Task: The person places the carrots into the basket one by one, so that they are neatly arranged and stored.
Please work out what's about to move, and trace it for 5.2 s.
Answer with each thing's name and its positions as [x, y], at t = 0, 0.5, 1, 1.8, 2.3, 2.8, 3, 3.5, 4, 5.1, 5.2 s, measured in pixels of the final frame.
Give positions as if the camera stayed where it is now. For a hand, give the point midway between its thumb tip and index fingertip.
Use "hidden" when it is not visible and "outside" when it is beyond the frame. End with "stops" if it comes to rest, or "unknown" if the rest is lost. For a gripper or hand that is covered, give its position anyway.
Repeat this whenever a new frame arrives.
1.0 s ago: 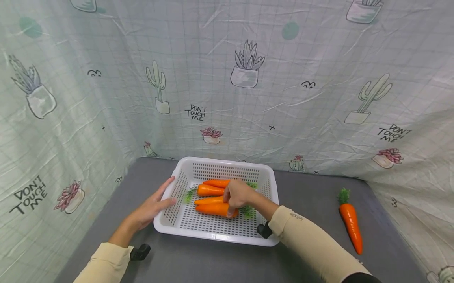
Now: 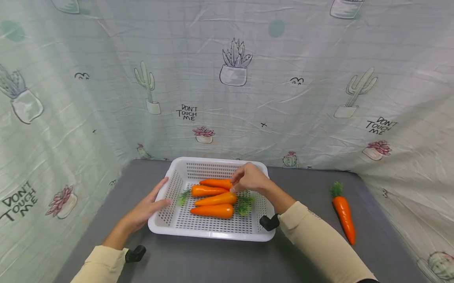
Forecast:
orange toy carrot with green leaves: [344, 215] [344, 215] [344, 215] [344, 215] [344, 215] [344, 215] [347, 216] [346, 217] [343, 213] [327, 204] [324, 203]
right hand: [230, 189] [260, 180] [285, 179] [318, 186] [336, 195] [345, 209] [345, 212] [344, 218] [340, 215] [323, 204] [321, 204]

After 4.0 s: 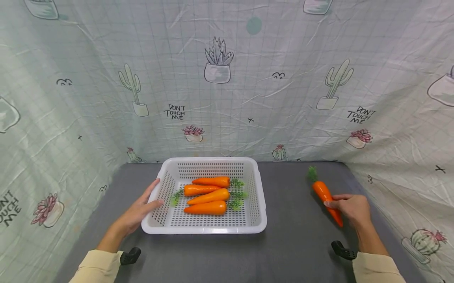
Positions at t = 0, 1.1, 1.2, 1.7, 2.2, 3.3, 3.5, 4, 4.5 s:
orange toy carrot with green leaves: [326, 199] [309, 190] [306, 189] [295, 188] [285, 188] [257, 193] [251, 195] [239, 200] [227, 201]
right hand: [328, 204] [311, 194] [309, 193] [298, 193] [289, 192] [263, 196] [258, 197] [246, 200] [235, 201]

